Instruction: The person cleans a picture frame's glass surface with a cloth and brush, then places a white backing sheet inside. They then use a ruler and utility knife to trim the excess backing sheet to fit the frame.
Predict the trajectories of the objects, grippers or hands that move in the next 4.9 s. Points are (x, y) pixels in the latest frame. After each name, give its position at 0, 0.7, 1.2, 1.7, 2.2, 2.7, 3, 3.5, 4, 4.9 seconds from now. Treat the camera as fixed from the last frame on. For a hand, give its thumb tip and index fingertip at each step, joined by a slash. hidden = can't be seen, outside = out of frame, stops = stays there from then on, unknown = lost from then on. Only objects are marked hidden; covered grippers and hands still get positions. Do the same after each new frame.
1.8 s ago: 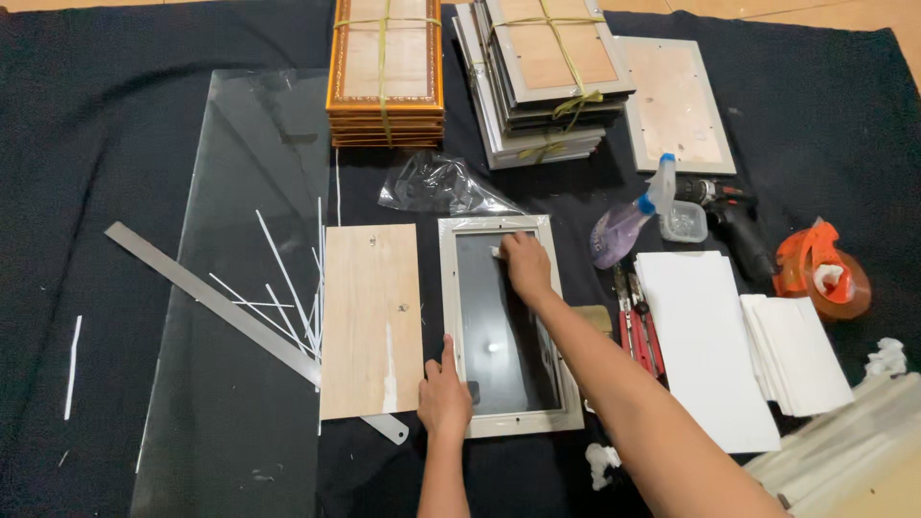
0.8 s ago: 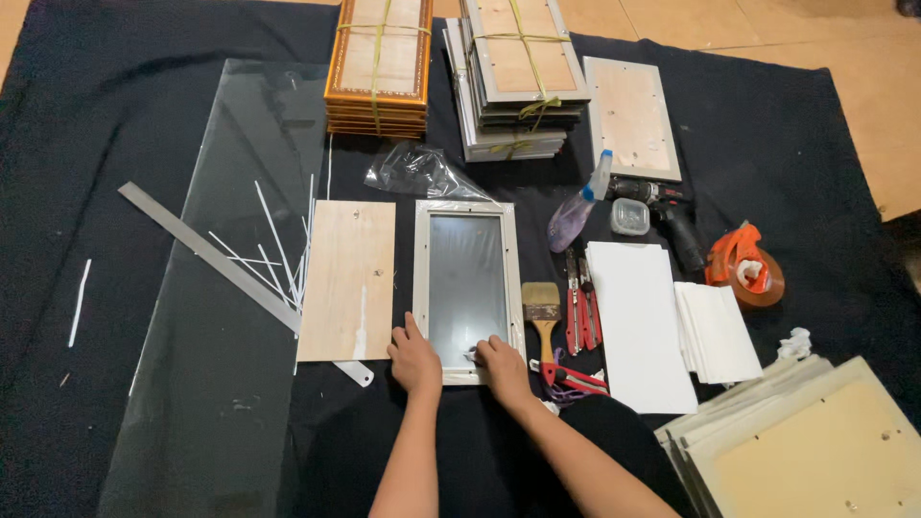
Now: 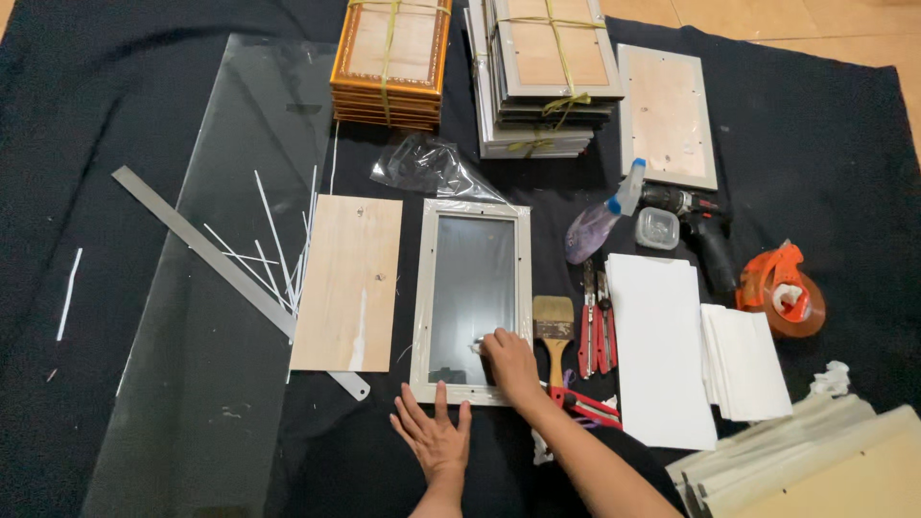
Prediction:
small white tissue wad: (479, 344) (484, 254) (483, 327) (504, 219) (485, 342) (506, 225) (506, 233) (500, 309) (515, 224) (510, 226)
right hand: (487, 352)/(490, 349) (491, 256)/(495, 257) (490, 330)/(493, 328) (509, 220)/(511, 221) (494, 348)/(497, 347) (508, 226)/(515, 228) (511, 236)/(513, 237) (502, 313)/(508, 315) (517, 223)/(522, 224) (509, 223)/(516, 223)

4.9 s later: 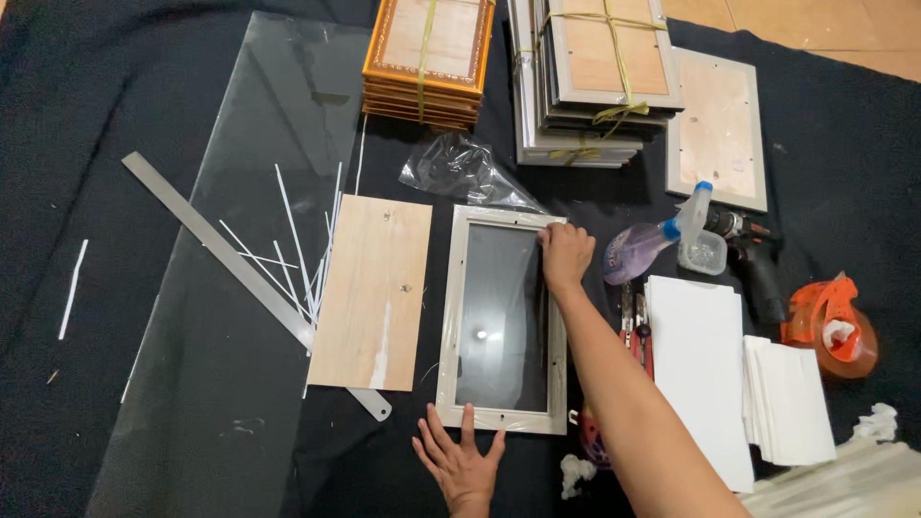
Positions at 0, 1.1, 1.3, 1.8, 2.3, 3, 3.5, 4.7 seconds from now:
small white tissue wad: (544, 235) (544, 321) (540, 301) (546, 230) (542, 288) (536, 339) (536, 265) (540, 305)
right hand: (542, 231)/(550, 232) (548, 325)/(548, 313) (540, 299)/(547, 299) (545, 231)/(550, 234) (541, 294)/(544, 289) (539, 352)/(538, 342) (548, 279)/(543, 274) (544, 316)/(549, 318)

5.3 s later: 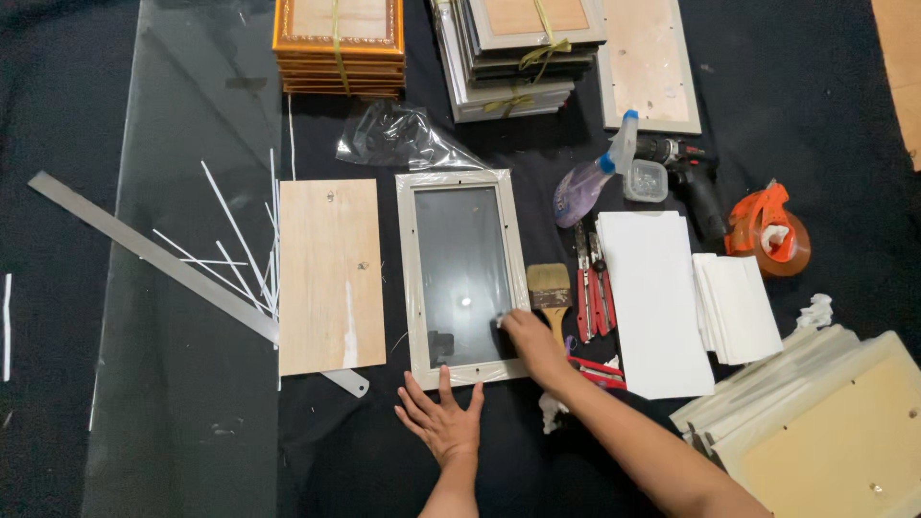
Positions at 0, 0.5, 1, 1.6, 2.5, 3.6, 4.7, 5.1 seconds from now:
small white tissue wad: (501, 321) (495, 269) (498, 350) (449, 353) (503, 343) (510, 303) (432, 220) (431, 338)
left hand: (480, 386)/(441, 365) (481, 385)/(441, 366) (481, 385)/(442, 366) (481, 387)/(440, 370) (480, 384)/(424, 365) (429, 328)/(402, 317) (417, 321)/(402, 288) (415, 316)/(398, 285)
right hand: (508, 338)/(503, 329) (513, 282)/(501, 278) (507, 368)/(506, 362) (457, 376)/(451, 360) (512, 359)/(504, 352) (510, 315)/(512, 318) (431, 222)/(435, 222) (441, 357)/(433, 343)

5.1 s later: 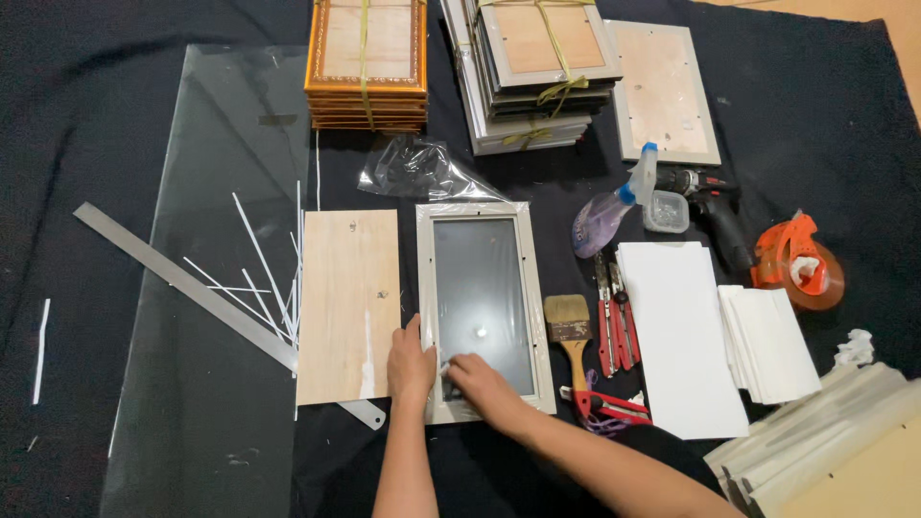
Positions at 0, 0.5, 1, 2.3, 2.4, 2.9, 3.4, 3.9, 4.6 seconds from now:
small white tissue wad: (446, 370) (439, 264) (438, 236) (488, 215) (510, 216) (477, 294) (570, 382) (565, 398) (565, 398)
crumpled white tissue: (574, 449) (574, 449) (574, 449) (574, 449) (574, 449) (574, 449) (574, 449) (549, 341) (520, 217)
right hand: (457, 390)/(449, 376) (435, 267)/(443, 266) (430, 239)/(437, 238) (488, 220)/(489, 220) (511, 219)/(509, 220) (477, 295)/(480, 292) (576, 372)/(573, 365) (577, 434)/(571, 434) (513, 225)/(522, 218)

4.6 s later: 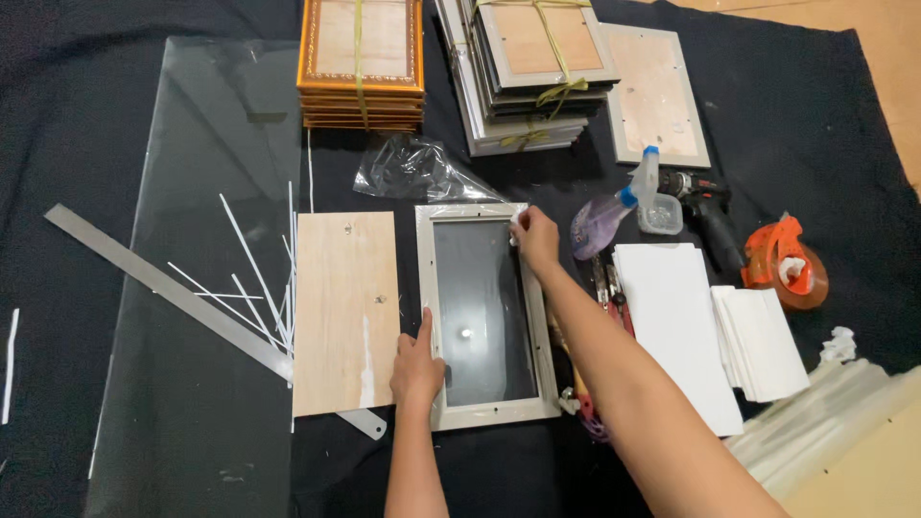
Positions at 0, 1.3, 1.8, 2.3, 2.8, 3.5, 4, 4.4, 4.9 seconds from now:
crumpled white tissue: (518, 220) (481, 209) (433, 233) (436, 298) (433, 223) (435, 296) (433, 235) (454, 313) (454, 226)
right hand: (511, 228)/(520, 222) (472, 224)/(473, 227) (432, 234)/(435, 234) (439, 301)/(445, 304) (432, 227)/(435, 224) (441, 299)/(444, 298) (432, 233)/(437, 235) (459, 318)/(461, 320) (457, 229)/(459, 226)

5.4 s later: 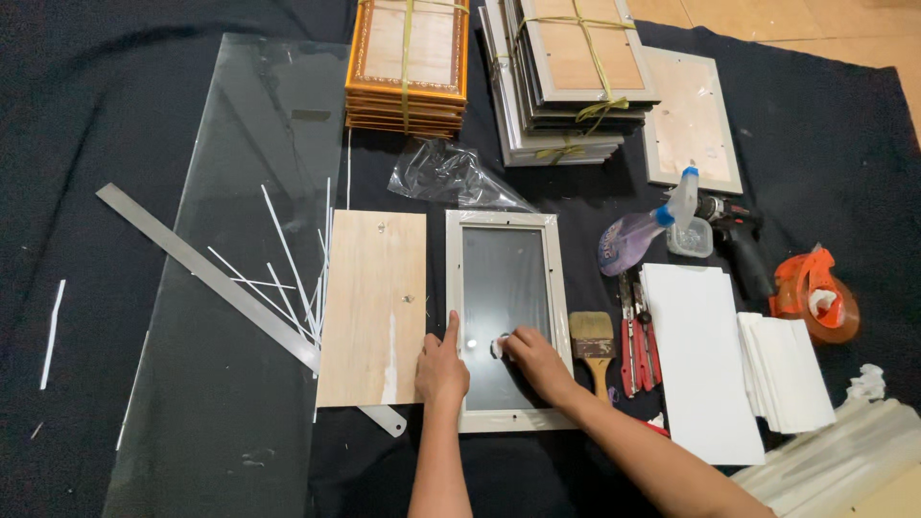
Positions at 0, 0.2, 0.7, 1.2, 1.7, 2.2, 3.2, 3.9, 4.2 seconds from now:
crumpled white tissue: (498, 347) (497, 297) (505, 253) (520, 272) (529, 275) (531, 261) (533, 305) (537, 317) (539, 383)
right hand: (500, 354)/(511, 356) (501, 298)/(509, 299) (509, 252)/(517, 256) (525, 272)/(536, 275) (530, 274)/(542, 280) (534, 259)/(543, 266) (537, 305)/(548, 309) (541, 319)/(551, 323) (545, 386)/(550, 387)

